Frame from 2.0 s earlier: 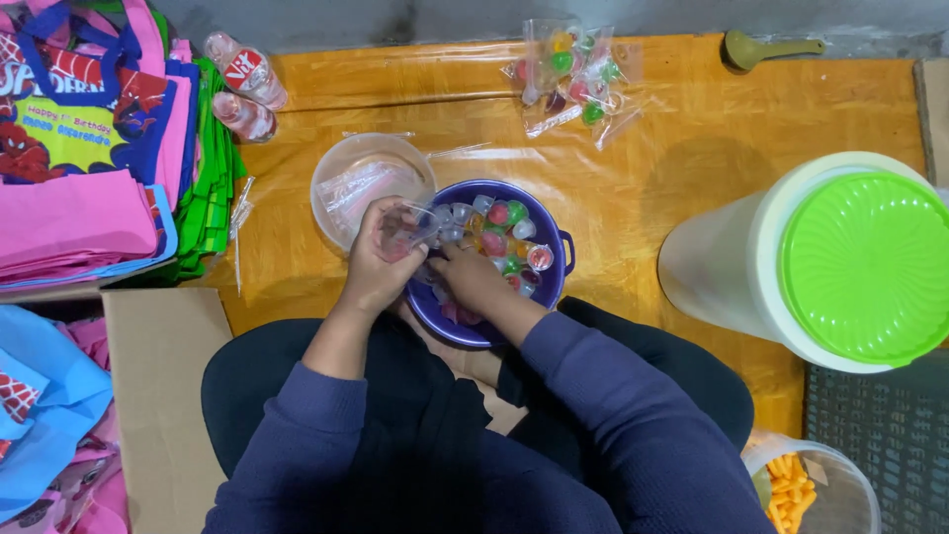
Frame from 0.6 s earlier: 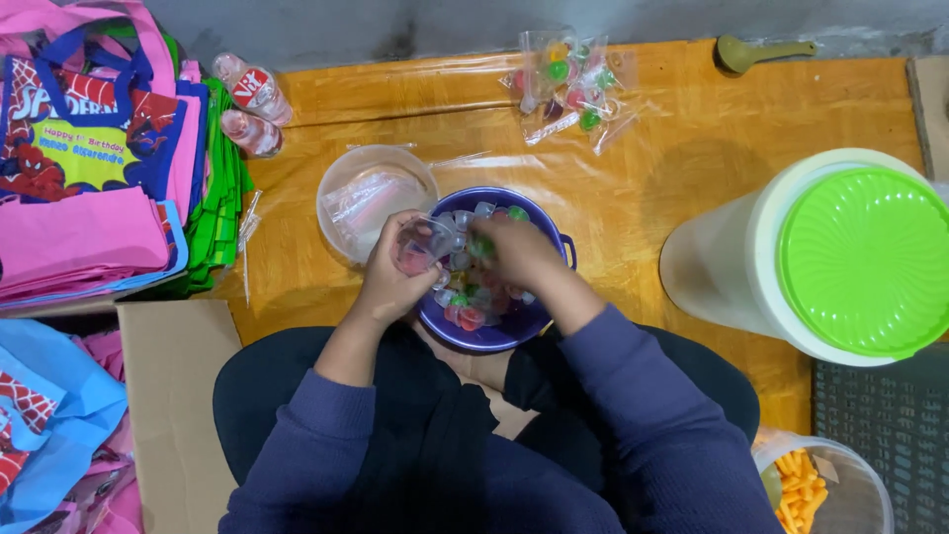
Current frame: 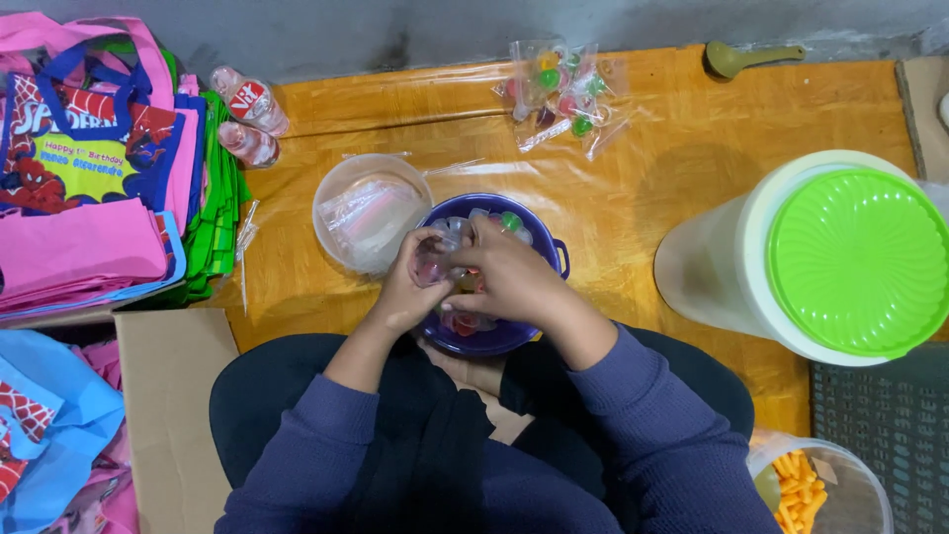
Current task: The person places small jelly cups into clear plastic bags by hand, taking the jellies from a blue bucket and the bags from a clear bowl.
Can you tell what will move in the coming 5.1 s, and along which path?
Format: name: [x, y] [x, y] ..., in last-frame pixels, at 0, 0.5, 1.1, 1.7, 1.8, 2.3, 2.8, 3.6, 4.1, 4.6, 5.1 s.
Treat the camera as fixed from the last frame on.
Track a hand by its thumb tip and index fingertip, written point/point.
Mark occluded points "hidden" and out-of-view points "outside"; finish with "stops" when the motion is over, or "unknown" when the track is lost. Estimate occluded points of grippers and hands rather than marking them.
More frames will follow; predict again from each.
clear plastic bag: [436, 263] [458, 260] [461, 265] [459, 269] [459, 270] [457, 267] [464, 252] [561, 94] stops
left hand: [452, 281]/[441, 232] [454, 271]/[443, 236] [447, 257]/[441, 244] [432, 251]/[438, 247] [432, 252]/[436, 249] [438, 254]/[441, 250] [417, 238]/[420, 237] [413, 234]/[411, 215] [279, 179]/[268, 169] [213, 175]/[195, 167] [251, 169]/[233, 157]
right hand: [450, 309]/[451, 273] [484, 272]/[481, 264] [488, 260]/[488, 254] [478, 263]/[478, 255] [476, 260]/[477, 250] [462, 262]/[464, 255] [506, 226]/[509, 224] [607, 159]/[623, 123] [544, 286]/[540, 261] [530, 279]/[527, 258] [529, 279]/[527, 260]

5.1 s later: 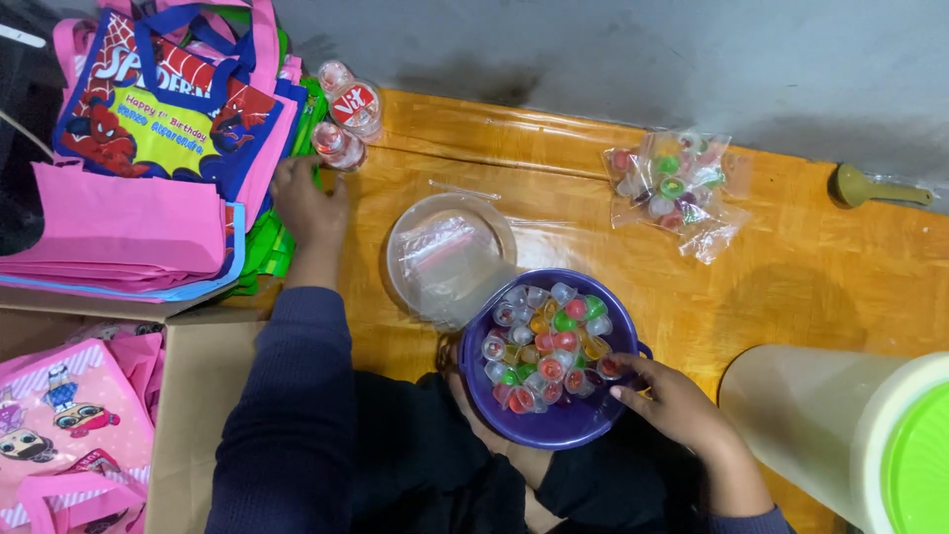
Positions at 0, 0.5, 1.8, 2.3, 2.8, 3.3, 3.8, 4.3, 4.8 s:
clear plastic bag: hidden hidden [419, 215] [547, 377] [573, 422] [571, 377] [562, 348] [555, 343] [559, 386]
left hand: [336, 179]/[321, 162] [444, 299]/[450, 256] [415, 244]/[411, 227] [535, 398]/[526, 353] [540, 393]/[520, 386] [543, 374]/[529, 361] [529, 362]/[525, 325] [526, 343]/[500, 341] [566, 430]/[577, 362]
right hand: [612, 389]/[607, 360] [612, 386]/[607, 354] [594, 386]/[598, 353] [544, 410]/[552, 389] [570, 478]/[590, 414] [583, 391]/[591, 372] [596, 364]/[602, 334] [610, 350]/[635, 316] [584, 372]/[598, 321]

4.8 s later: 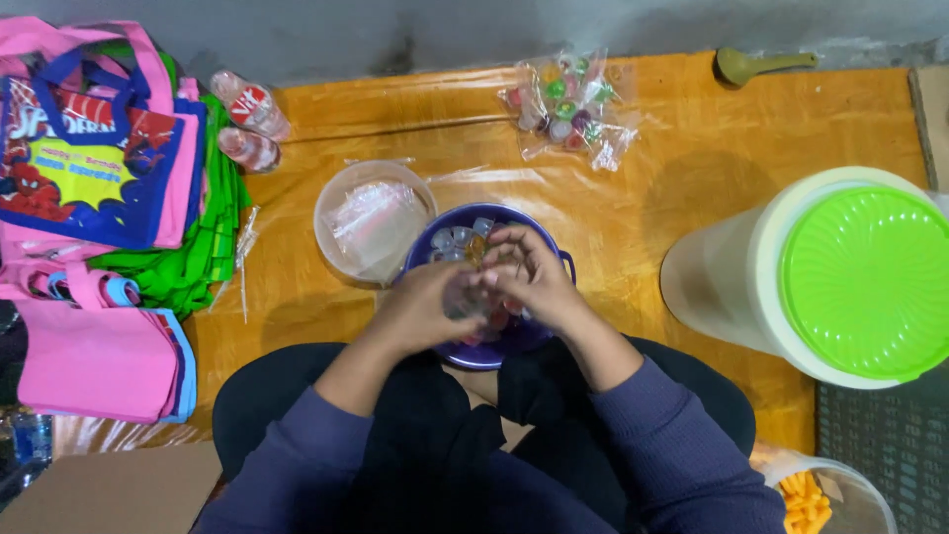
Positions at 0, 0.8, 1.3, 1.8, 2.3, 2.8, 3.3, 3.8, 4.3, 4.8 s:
clear plastic bag: [469, 297] [405, 299] [444, 281] [442, 286] [428, 281] [417, 282] [422, 282] [423, 284] [455, 303] [450, 306]
whitish jelly cup: hidden [461, 338] [483, 263] hidden hidden hidden hidden hidden hidden hidden
dark purple jelly cup: hidden hidden hidden hidden hidden hidden hidden [479, 303] [461, 297] [442, 302]
left hand: [482, 332]/[479, 272] [424, 288]/[416, 237] [450, 319]/[442, 249] [449, 309]/[452, 267] [444, 304]/[440, 261] [432, 303]/[428, 260] [436, 306]/[431, 262] [429, 306]/[429, 262] [470, 334]/[474, 279] [473, 325]/[455, 274]
right hand: [487, 278]/[493, 233] [470, 348]/[451, 316] [488, 280]/[475, 238] [503, 271]/[494, 251] [497, 339]/[486, 326] [508, 343]/[505, 327] [485, 316]/[479, 300] [483, 307]/[474, 296] [465, 295]/[449, 264] [455, 331]/[450, 302]

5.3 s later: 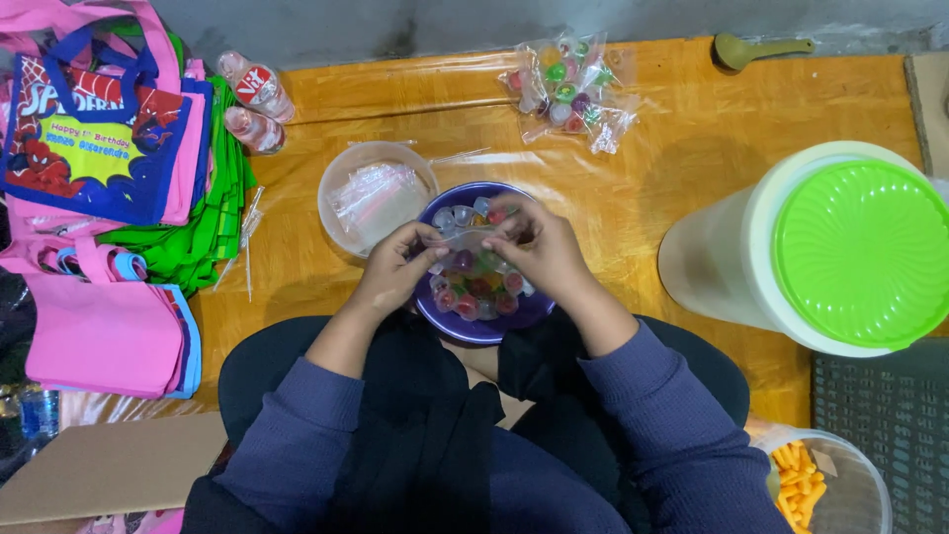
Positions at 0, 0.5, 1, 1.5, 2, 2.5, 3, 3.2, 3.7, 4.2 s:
left hand: [445, 249]/[443, 238] [438, 243]/[441, 234] [441, 253]/[448, 248] [453, 258]/[458, 254] [454, 260]/[456, 260] [446, 255]/[447, 256] [449, 260]/[452, 262] [452, 262]/[457, 265] [452, 259]/[457, 260] [430, 243]/[431, 238]
right hand: [483, 246]/[484, 209] [497, 239]/[497, 230] [477, 252]/[474, 231] [468, 253]/[466, 248] [469, 256]/[468, 254] [496, 248]/[501, 245] [512, 261]/[515, 255] [482, 265]/[483, 256] [475, 268]/[480, 261] [490, 261]/[495, 258]

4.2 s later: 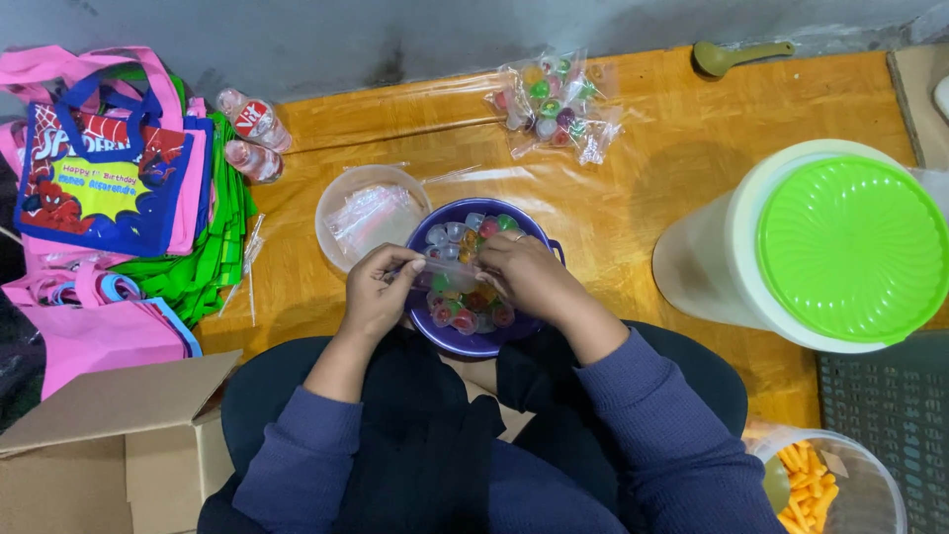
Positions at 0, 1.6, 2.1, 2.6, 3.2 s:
clear plastic bag: [454, 282] [550, 97] stops
clear plastic bag: hidden hidden hidden [383, 205] [346, 195]
right hand: [481, 276]/[486, 273] [560, 210]/[554, 197] [552, 231]/[546, 215] [509, 269]/[506, 252] [474, 251]/[479, 205]

